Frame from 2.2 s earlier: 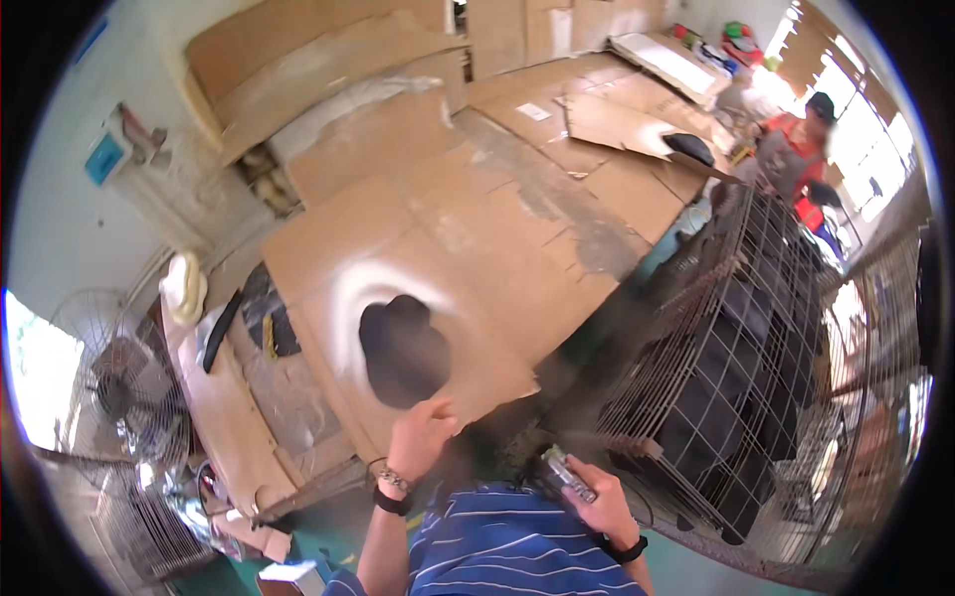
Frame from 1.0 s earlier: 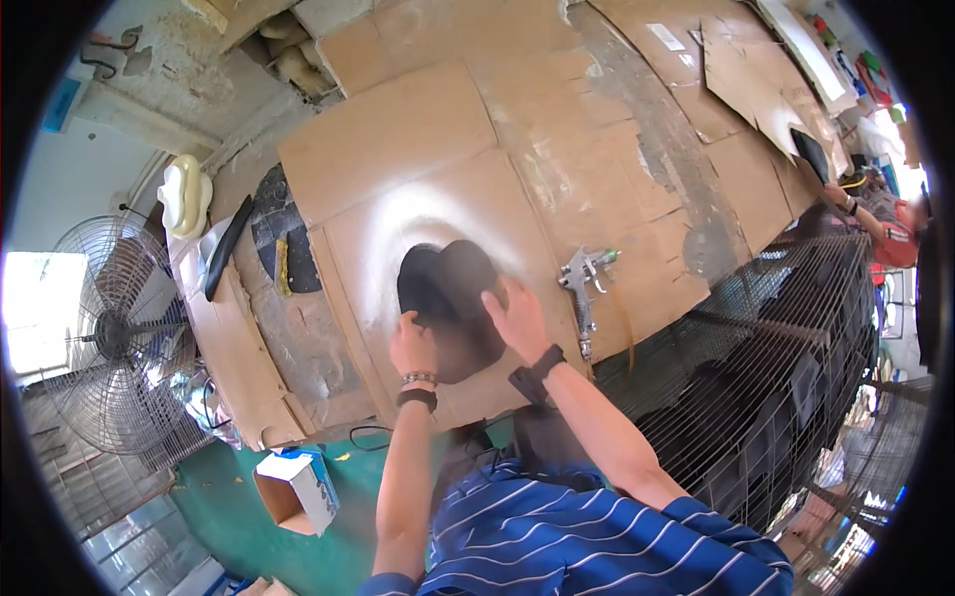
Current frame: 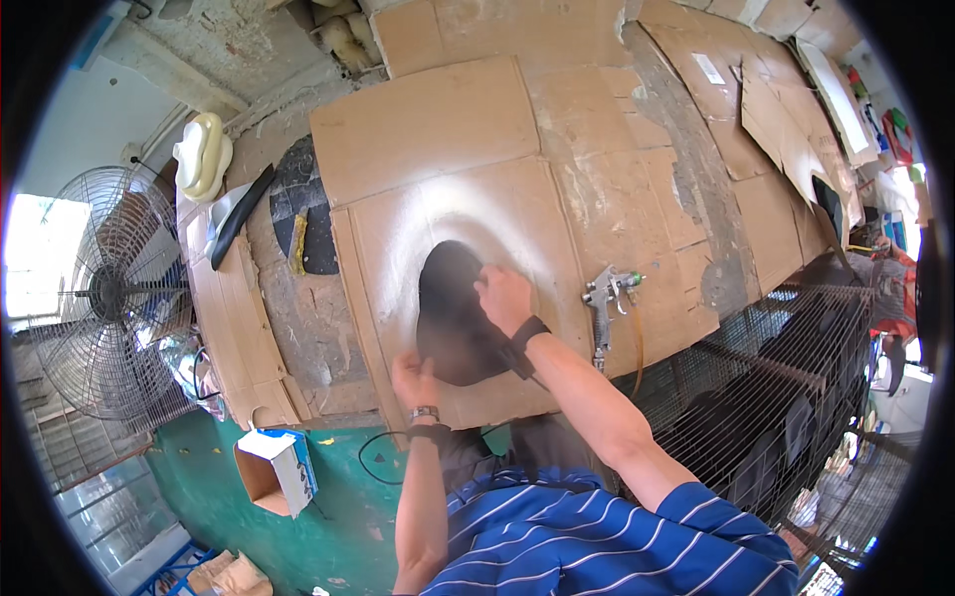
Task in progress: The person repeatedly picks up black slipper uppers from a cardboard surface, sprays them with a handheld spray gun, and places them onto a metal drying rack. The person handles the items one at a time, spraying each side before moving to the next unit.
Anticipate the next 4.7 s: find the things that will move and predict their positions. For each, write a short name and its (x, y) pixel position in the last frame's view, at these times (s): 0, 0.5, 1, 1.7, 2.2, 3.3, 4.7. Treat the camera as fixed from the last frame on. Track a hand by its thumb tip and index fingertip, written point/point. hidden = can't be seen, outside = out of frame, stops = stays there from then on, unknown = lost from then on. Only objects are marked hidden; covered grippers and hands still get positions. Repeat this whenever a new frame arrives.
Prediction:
metal spray gun: (603, 299) (603, 299) (604, 295) (585, 560) outside outside outside
left hand: (425, 364)/(412, 354) (475, 350)/(466, 344) (472, 347)/(460, 340) (485, 362)/(471, 342) (450, 398)/(445, 386) (412, 448)/(413, 444) (418, 446)/(420, 442)
right hand: (478, 285)/(485, 278) (498, 285)/(508, 276) (591, 321)/(608, 314) (591, 561)/(598, 546) outside/(584, 582) outside/(586, 584) outside/(617, 575)

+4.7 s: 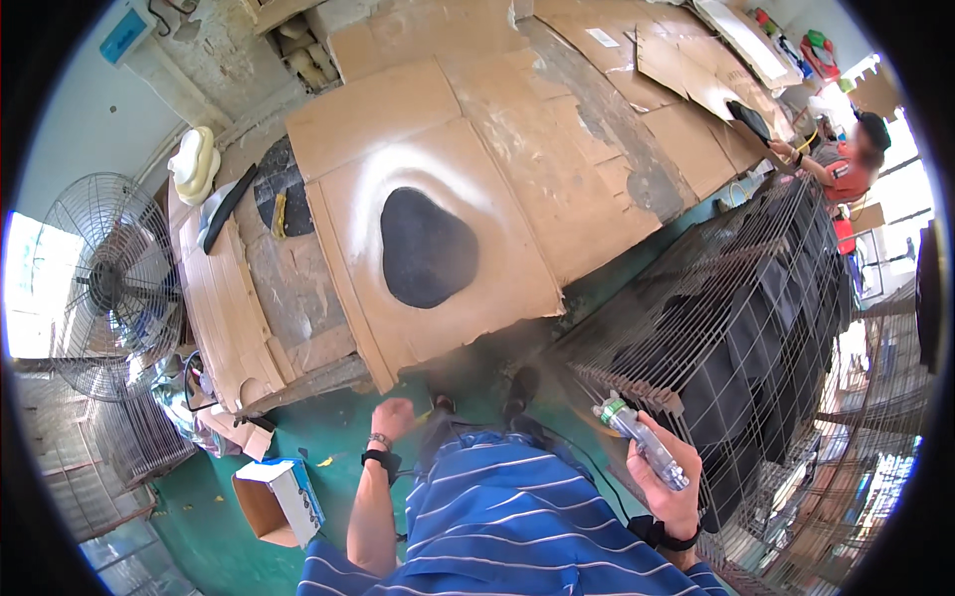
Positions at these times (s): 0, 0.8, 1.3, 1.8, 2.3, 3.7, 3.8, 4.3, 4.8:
metal spray gun: (639, 438) (630, 460) (538, 400) (451, 340) (448, 314) (542, 384) (567, 391) (604, 417) (589, 409)
black fabric slipper upper: (427, 249) (426, 248) (427, 244) (431, 246) (425, 233) (700, 315) (760, 377) (797, 513) (735, 495)
left hand: (406, 405)/(407, 404) (403, 290)/(396, 282) (399, 276)/(385, 263) (414, 271)/(391, 268) (399, 252)/(392, 249) (672, 231)/(691, 247) (764, 288)/(768, 306) (815, 456)/(817, 464) (775, 449)/(773, 439)
right hand: (623, 468)/(634, 426) (619, 483)/(632, 437) (541, 425)/(536, 376) (459, 348)/(446, 307) (453, 334)/(460, 292) (547, 404)/(565, 357) (565, 409)/(586, 367) (591, 438)/(606, 406) (583, 429)/(596, 396)

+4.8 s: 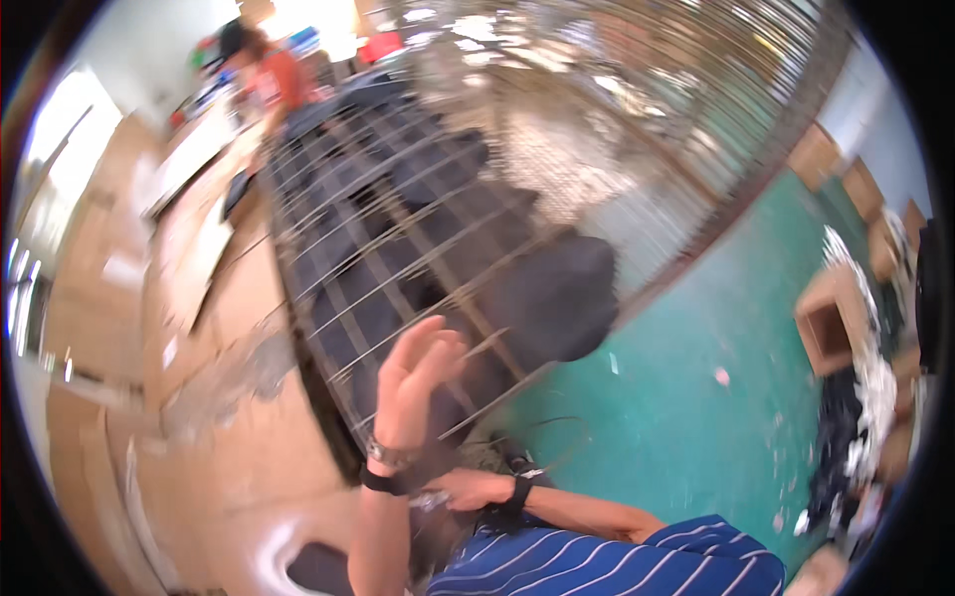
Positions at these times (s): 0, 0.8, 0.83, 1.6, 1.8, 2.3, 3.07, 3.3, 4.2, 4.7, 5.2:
metal spray gun: (430, 499) (385, 548) (386, 550) (385, 552) (390, 555) (386, 557) (350, 572) (357, 577) (329, 586) (360, 594) (367, 579)
black fabric slipper upper: (318, 568) (318, 568) (321, 572) (308, 579) (311, 572) (314, 570) (310, 577) (304, 586) stops
left hand: (439, 343)/(443, 322) (358, 574)/(351, 578) (354, 574)/(346, 579) (299, 576)/(287, 574) (294, 572)/(283, 566) (306, 571)/(289, 567) (321, 555)/(311, 557) (307, 565)/(297, 569) (465, 571)/(468, 570) (485, 571)/(486, 569) (489, 569)/(490, 567)
right hand: (449, 507)/(420, 489) (407, 549)/(364, 543) (408, 551)/(366, 545) (403, 553)/(370, 547) (409, 557)/(373, 548) (407, 560)/(371, 551) (366, 575)/(332, 567) (380, 580)/(337, 571) (349, 593)/(311, 579) outside/(341, 590) (382, 584)/(351, 573)

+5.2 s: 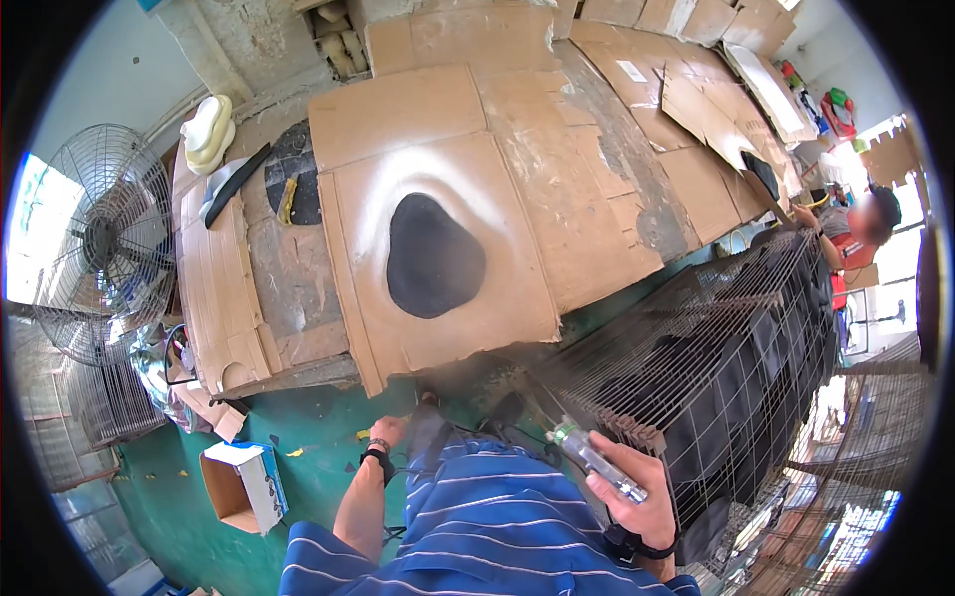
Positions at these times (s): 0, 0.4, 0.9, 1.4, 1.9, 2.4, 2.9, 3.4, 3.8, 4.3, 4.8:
metal spray gun: (595, 460) (615, 459) (619, 469) (619, 479) (562, 443) (447, 304) (450, 309) (521, 409) (585, 456) (604, 489) (629, 493)
black fabric slipper upper: (433, 258) (433, 258) (433, 258) (433, 258) (435, 250) (446, 232) (440, 120) (617, 236) (816, 425) (764, 477) (754, 474)
left hand: (401, 427)/(401, 425) (401, 418)/(399, 418) (395, 346)/(391, 341) (401, 296)/(396, 289) (405, 273)/(390, 266) (414, 247)/(415, 243) (392, 113)/(403, 101) (525, 175)/(551, 176) (814, 354)/(816, 361) (771, 438)/(758, 441) (763, 412)/(764, 394)
right hand: (591, 478)/(596, 437) (602, 479)/(614, 433) (611, 484)/(627, 444) (607, 495)/(623, 453) (556, 464)/(566, 420) (457, 325)/(467, 285) (456, 329)/(468, 290) (528, 435)/(547, 376) (572, 470)/(620, 434) (587, 506)/(630, 475) (612, 514)/(656, 475)

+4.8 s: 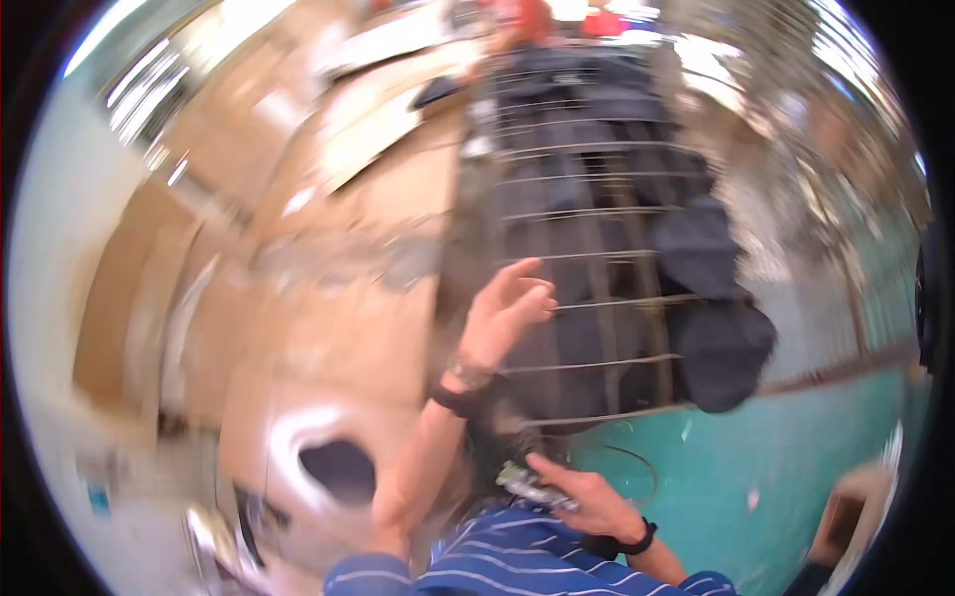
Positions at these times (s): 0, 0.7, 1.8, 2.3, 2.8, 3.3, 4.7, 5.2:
metal spray gun: (534, 487) (400, 529) (408, 526) (435, 508) (428, 528) (425, 524) (389, 481) (425, 502)
black fabric slipper upper: (339, 469) (339, 469) (339, 469) (339, 469) (341, 471) (339, 472) (226, 436) (290, 406)
left hand: (538, 289)/(537, 264) (475, 562)/(483, 564) (477, 556)/(482, 555) (439, 540)/(444, 539) (367, 498)/(359, 499) (365, 500)/(360, 500) (221, 454)/(219, 446) (254, 423)/(261, 407)
right hand: (554, 507)/(534, 454) (423, 540)/(375, 513) (425, 541)/(389, 512) (444, 526)/(422, 491) (445, 540)/(407, 510) (439, 542)/(407, 507) (400, 489)/(387, 462) (441, 505)/(411, 469)

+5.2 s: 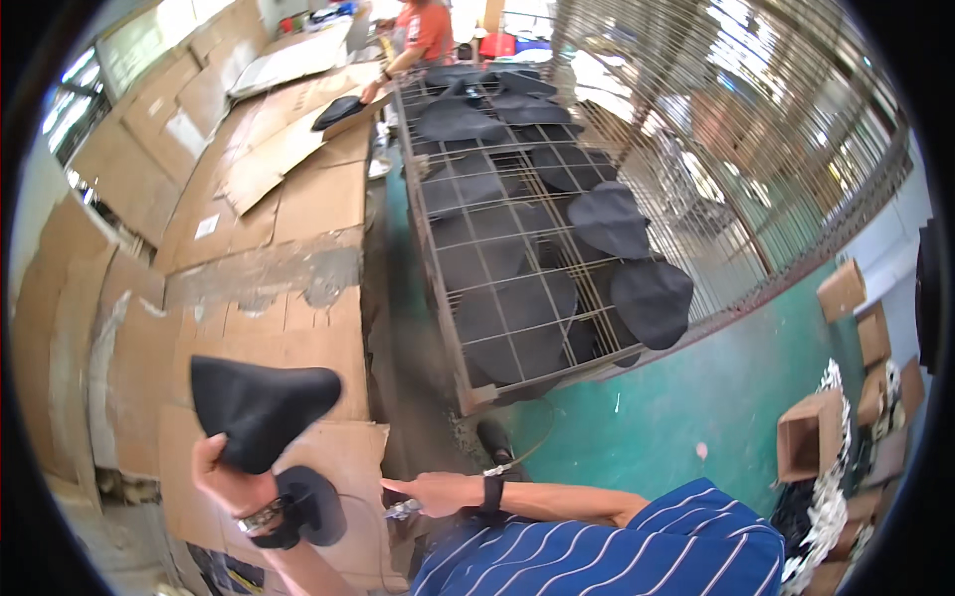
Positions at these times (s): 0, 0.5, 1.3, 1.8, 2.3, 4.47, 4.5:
metal spray gun: (404, 510) (455, 476) (497, 484) (435, 505) (384, 527) (424, 522) (418, 525)
black fabric slipper upper: (258, 408) (528, 303) (507, 325) stops
left hand: (214, 443)/(220, 422) (452, 309)/(467, 297) (438, 351)/(426, 324) (419, 548)/(422, 546) (406, 549)/(392, 546) (331, 531)/(323, 534) (329, 531)/(321, 534)
right hand: (422, 508)/(379, 478) (485, 482)/(442, 442) (526, 494)/(465, 449) (462, 513)/(402, 494) (408, 533)/(354, 517) (445, 529)/(399, 513) (440, 532)/(394, 518)

